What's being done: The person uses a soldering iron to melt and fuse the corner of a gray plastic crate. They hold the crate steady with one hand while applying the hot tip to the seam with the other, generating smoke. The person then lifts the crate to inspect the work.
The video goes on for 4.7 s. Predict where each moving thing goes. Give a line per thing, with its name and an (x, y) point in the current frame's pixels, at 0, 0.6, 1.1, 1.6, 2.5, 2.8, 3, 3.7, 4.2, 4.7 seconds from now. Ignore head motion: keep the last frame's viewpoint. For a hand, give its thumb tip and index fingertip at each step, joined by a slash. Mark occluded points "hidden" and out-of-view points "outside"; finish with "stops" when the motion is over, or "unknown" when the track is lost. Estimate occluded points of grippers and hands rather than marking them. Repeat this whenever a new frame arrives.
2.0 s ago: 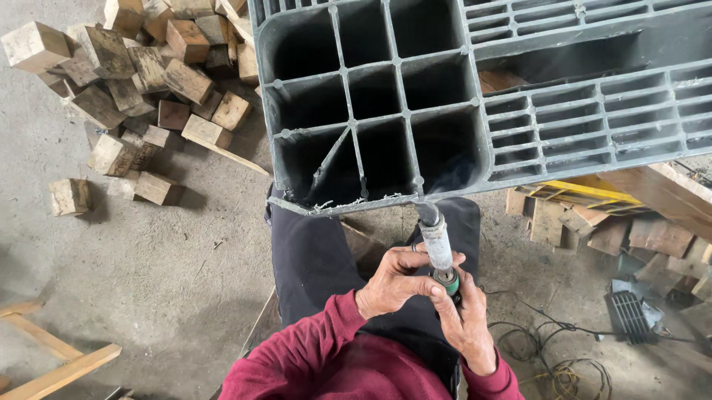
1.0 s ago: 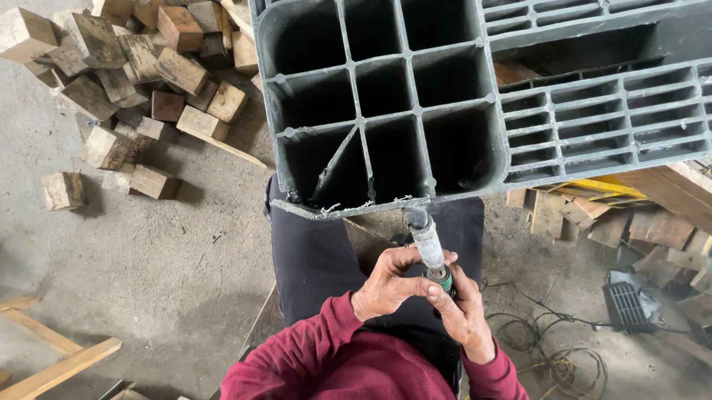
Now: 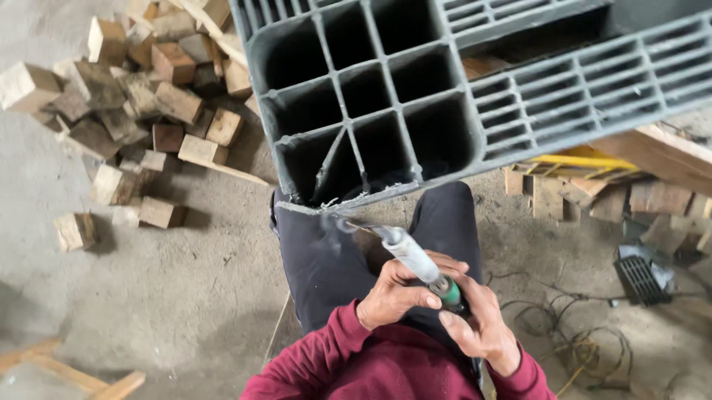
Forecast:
soldering iron with green and black handle: (427, 270) (471, 256) (476, 253) (516, 207) outside outside outside outside outside outside
gray plastic pallet crate: (462, 83) (462, 83) (462, 83) (419, 58) outside outside outside outside outside (581, 53)
left hand: (435, 305)/(449, 285) (463, 281)/(478, 270) (478, 290)/(488, 277) (244, 189)/(251, 164) (447, 53)/(473, 40) (471, 67)/(495, 57) (479, 82)/(505, 74) (484, 122)/(520, 108) (447, 158)/(487, 138) (464, 208)/(481, 183)
right hand: (444, 313)/(444, 275) (466, 302)/(496, 274) (485, 292)/(512, 273) (462, 265)/(466, 227) (616, 171)/(661, 162) (678, 153)/outside (701, 144)/outside outside outside outside

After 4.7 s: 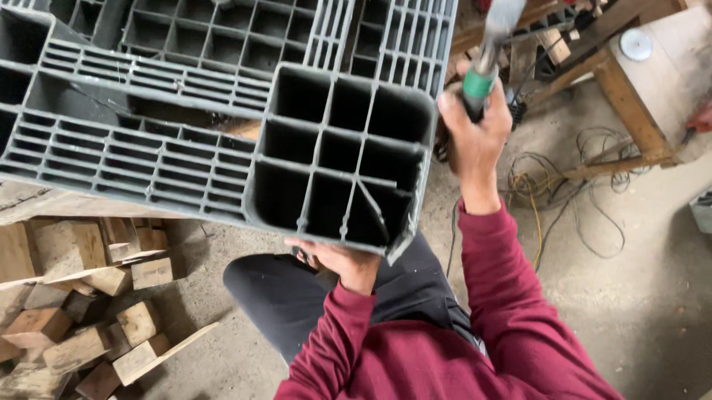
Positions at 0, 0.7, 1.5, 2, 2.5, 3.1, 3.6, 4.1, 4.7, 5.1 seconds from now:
soldering iron with green and black handle: (488, 53) (473, 223) (521, 202) (567, 148) (609, 119) (692, 111) (705, 19) outside (621, 22) (621, 22)
gray plastic pallet crate: (228, 94) (296, 122) (232, 76) (223, 115) (366, 56) stops
left hand: (306, 227)/(310, 195) (264, 214)/(248, 194) (178, 134)/(151, 167) (200, 268)/(173, 284) (528, 201)/(524, 178) outside/(689, 154) outside/(703, 68) outside/(701, 28) (462, 140)/(444, 133) (302, 234)/(273, 241)
right hand: (446, 95)/(463, 68) (423, 277)/(424, 250) (461, 241)/(467, 232) (550, 190)/(575, 178) (601, 165)/(622, 151) (704, 145)/outside (708, 47)/outside (673, 35)/(711, 15) (503, 92)/(505, 69) (364, 138)/(357, 130)

